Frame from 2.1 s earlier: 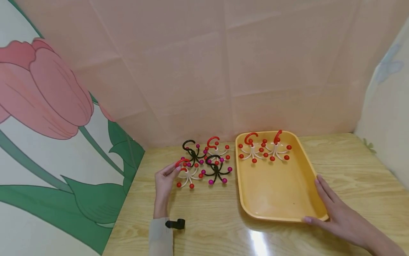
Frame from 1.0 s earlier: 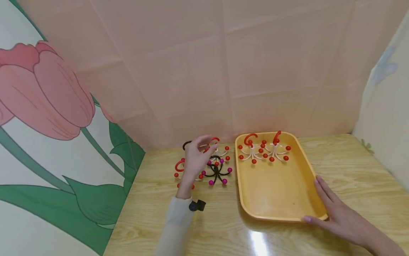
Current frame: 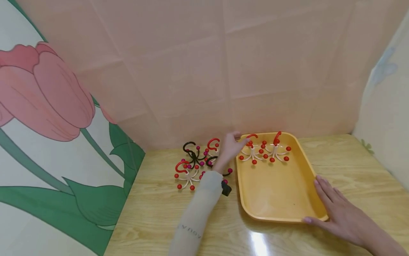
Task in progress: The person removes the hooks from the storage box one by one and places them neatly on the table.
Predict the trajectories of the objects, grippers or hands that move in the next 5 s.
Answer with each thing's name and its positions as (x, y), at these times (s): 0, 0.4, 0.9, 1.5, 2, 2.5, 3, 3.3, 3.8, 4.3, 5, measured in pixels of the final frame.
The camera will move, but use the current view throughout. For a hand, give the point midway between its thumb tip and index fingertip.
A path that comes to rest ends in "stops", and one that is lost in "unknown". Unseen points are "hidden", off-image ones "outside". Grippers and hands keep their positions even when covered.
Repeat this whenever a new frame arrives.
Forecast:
white multi-prong hook with red hanger and red ball tips: (253, 151) (253, 151) (253, 151) (253, 150) (253, 146) (248, 146) (235, 157) (224, 169) (217, 187) (215, 191) (216, 193)
left hand: (255, 136) (261, 139) (259, 141) (259, 140) (259, 134) (253, 132) (236, 144) (224, 156) (219, 173) (214, 178) (216, 182)

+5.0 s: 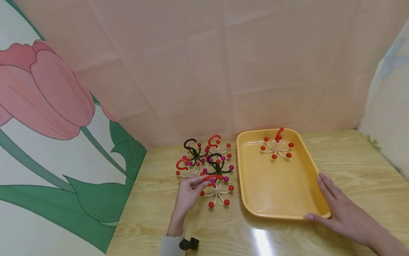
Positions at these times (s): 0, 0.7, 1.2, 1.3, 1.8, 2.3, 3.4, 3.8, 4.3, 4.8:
left hand: (217, 180) (232, 160) (254, 143) (258, 140) (268, 131) (278, 134) (287, 135) (286, 136) (287, 135) (286, 127)

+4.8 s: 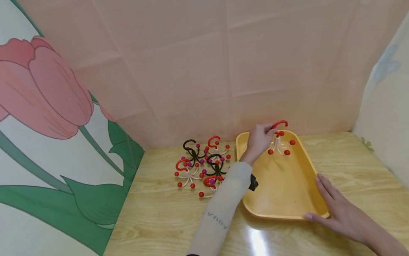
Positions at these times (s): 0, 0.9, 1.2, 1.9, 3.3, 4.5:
white multi-prong hook with red hanger and red ball tips: (278, 140) (250, 130) (233, 137) (197, 173) (184, 193) (183, 195)
left hand: (285, 128) (253, 114) (233, 120) (194, 159) (179, 185) (179, 188)

